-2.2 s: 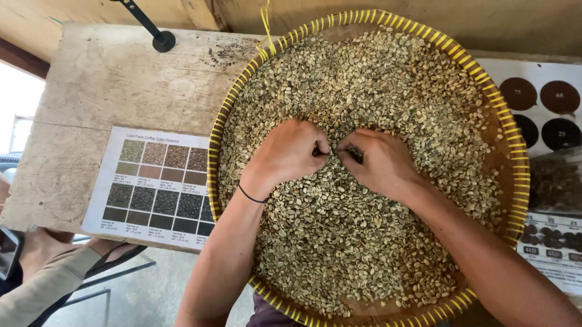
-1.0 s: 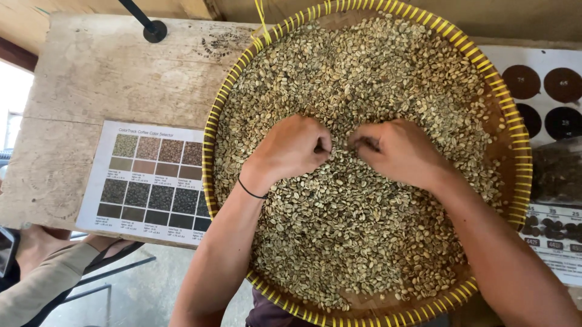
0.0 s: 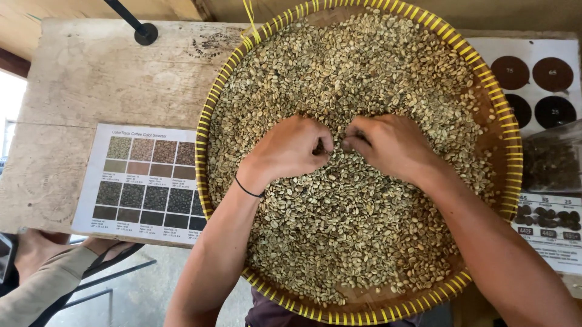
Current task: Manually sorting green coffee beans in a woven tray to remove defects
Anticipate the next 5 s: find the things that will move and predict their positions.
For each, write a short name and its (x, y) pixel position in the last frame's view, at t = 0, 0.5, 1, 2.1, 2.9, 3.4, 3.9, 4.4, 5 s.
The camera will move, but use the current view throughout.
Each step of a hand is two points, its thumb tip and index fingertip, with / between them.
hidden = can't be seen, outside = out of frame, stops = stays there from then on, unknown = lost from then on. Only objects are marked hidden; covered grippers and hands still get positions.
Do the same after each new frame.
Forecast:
handful of dark defective coffee beans: (359, 143) (359, 145) hidden (346, 162) (373, 141) (364, 142) hidden hidden (388, 163)
left hand: (326, 160)/(330, 154) (323, 156)/(330, 150) (327, 163)/(329, 158) (308, 110)/(315, 109) (318, 117)/(329, 123) (326, 151)/(334, 151) (332, 161)/(334, 156) (339, 138)/(338, 144) (399, 134)/(405, 121)
right hand: (357, 147)/(352, 143) (346, 149)/(344, 144) (361, 131)/(356, 134) (337, 160)/(330, 159) (363, 133)/(363, 126) (357, 152)/(354, 149) (364, 137)/(355, 136) (380, 122)/(368, 127) (406, 118)/(376, 130)

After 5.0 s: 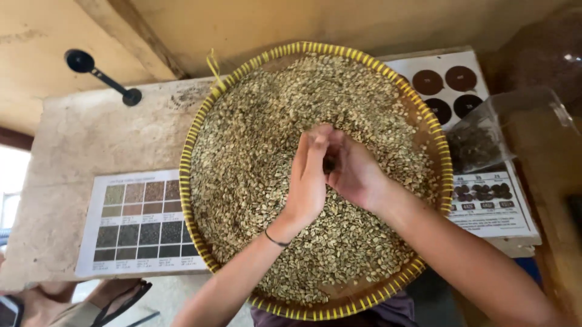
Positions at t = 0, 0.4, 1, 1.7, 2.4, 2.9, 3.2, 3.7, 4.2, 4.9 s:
left hand: (323, 140)/(333, 131) (346, 153)/(355, 126) (298, 200)/(308, 178) (276, 195)/(289, 189) (261, 203)/(274, 189) (282, 205)/(284, 201) (282, 204)/(282, 201) (282, 207)/(283, 201) (258, 194)/(264, 194) (272, 163)/(272, 166)
right hand: (339, 129)/(318, 142) (339, 136)/(319, 142) (517, 78)/(501, 115) (429, 167)/(403, 160) (326, 189)/(316, 188) (325, 188)/(317, 188) (322, 188)/(314, 183) (321, 186)/(313, 184) (303, 208)/(294, 204) (341, 178)/(333, 171)

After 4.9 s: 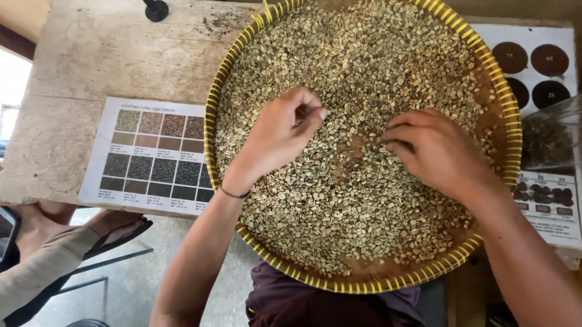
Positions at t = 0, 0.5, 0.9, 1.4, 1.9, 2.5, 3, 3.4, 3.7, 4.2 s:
handful of dark defective coffee beans: hidden hidden (395, 140) (378, 147) (384, 144) (391, 141) (401, 135) (409, 131) (417, 127) (415, 127)
left hand: (319, 115)/(318, 119) (343, 135)/(352, 134) (343, 134)/(352, 134) (340, 122)/(348, 129) (352, 164)/(361, 162) (334, 102)/(339, 119) (346, 124)/(360, 128) (368, 147)/(376, 147) (368, 149)/(373, 151) (353, 115)/(360, 120)
right hand: (391, 148)/(381, 140) (364, 165)/(362, 162) (382, 150)/(377, 146) (364, 146)/(356, 145) (396, 128)/(389, 129) (378, 147)/(374, 144) (399, 132)/(387, 131) (398, 134)/(390, 127) (397, 138)/(389, 135) (391, 138)/(385, 132)

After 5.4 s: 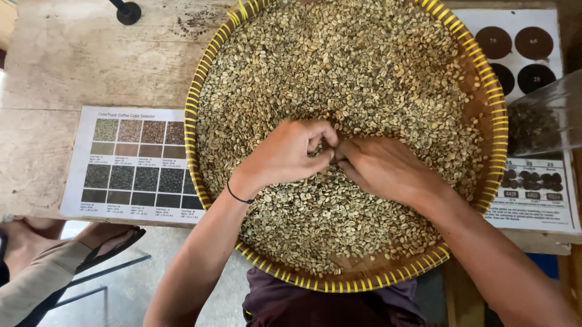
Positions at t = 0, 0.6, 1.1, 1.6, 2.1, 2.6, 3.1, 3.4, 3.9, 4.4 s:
handful of dark defective coffee beans: hidden (378, 139) (367, 151) (357, 161) (350, 166) (353, 171) (356, 176) (352, 175) hidden hidden
left hand: (327, 157)/(332, 151) (335, 180)/(336, 175) (325, 179)/(326, 176) (321, 170)/(323, 171) (324, 177)/(325, 172) (324, 179)/(327, 173) (322, 179)/(326, 172) (325, 177)/(328, 168) (326, 158)/(330, 156) (297, 124)/(303, 116)
right hand: (349, 168)/(344, 159) (375, 132)/(370, 127) (370, 142)/(359, 152) (345, 166)/(339, 164) (345, 174)/(343, 167) (368, 160)/(352, 164) (342, 187)/(339, 178) (342, 181)/(340, 176) (363, 157)/(352, 159) (334, 182)/(327, 180)

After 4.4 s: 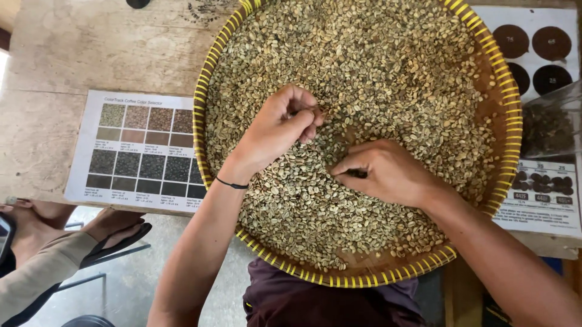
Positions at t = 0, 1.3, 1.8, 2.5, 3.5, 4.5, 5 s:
handful of dark defective coffee beans: hidden hidden (384, 163) (375, 166) (383, 164) (368, 168) (348, 158)
left hand: (309, 117)/(316, 108) (344, 171)/(348, 167) (352, 173)/(356, 171) (340, 178)/(339, 174) (338, 162)/(341, 155) (306, 108)/(309, 121) (298, 96)/(305, 96)
right hand: (343, 177)/(336, 175) (371, 172)/(359, 163) (369, 172)/(364, 165) (365, 174)/(360, 161) (369, 168)/(365, 161) (354, 170)/(349, 164) (359, 155)/(348, 155)

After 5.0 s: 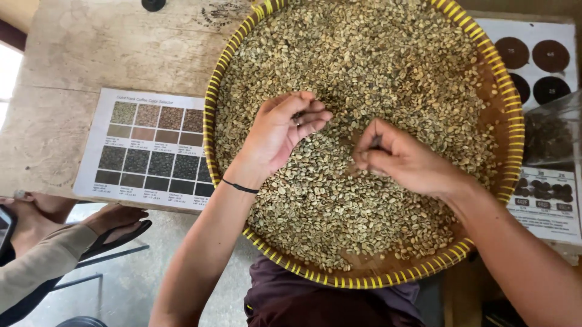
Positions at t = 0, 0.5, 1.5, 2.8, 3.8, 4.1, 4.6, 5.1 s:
handful of dark defective coffee beans: (355, 160) (336, 149) hidden hidden (344, 140) (336, 145) (362, 142) (352, 157)
left hand: (308, 98)/(315, 99) (306, 119)/(315, 126) (309, 154)/(313, 151) (316, 158)/(315, 154) (278, 109)/(280, 109) (284, 120)/(292, 114) (293, 126)/(305, 124) (313, 140)/(325, 145)
right hand: (366, 157)/(355, 157) (328, 148)/(317, 148) (343, 148)/(333, 149) (354, 147)/(337, 154) (330, 143)/(327, 144) (326, 148)/(321, 142) (349, 151)/(340, 145) (339, 161)/(337, 155)

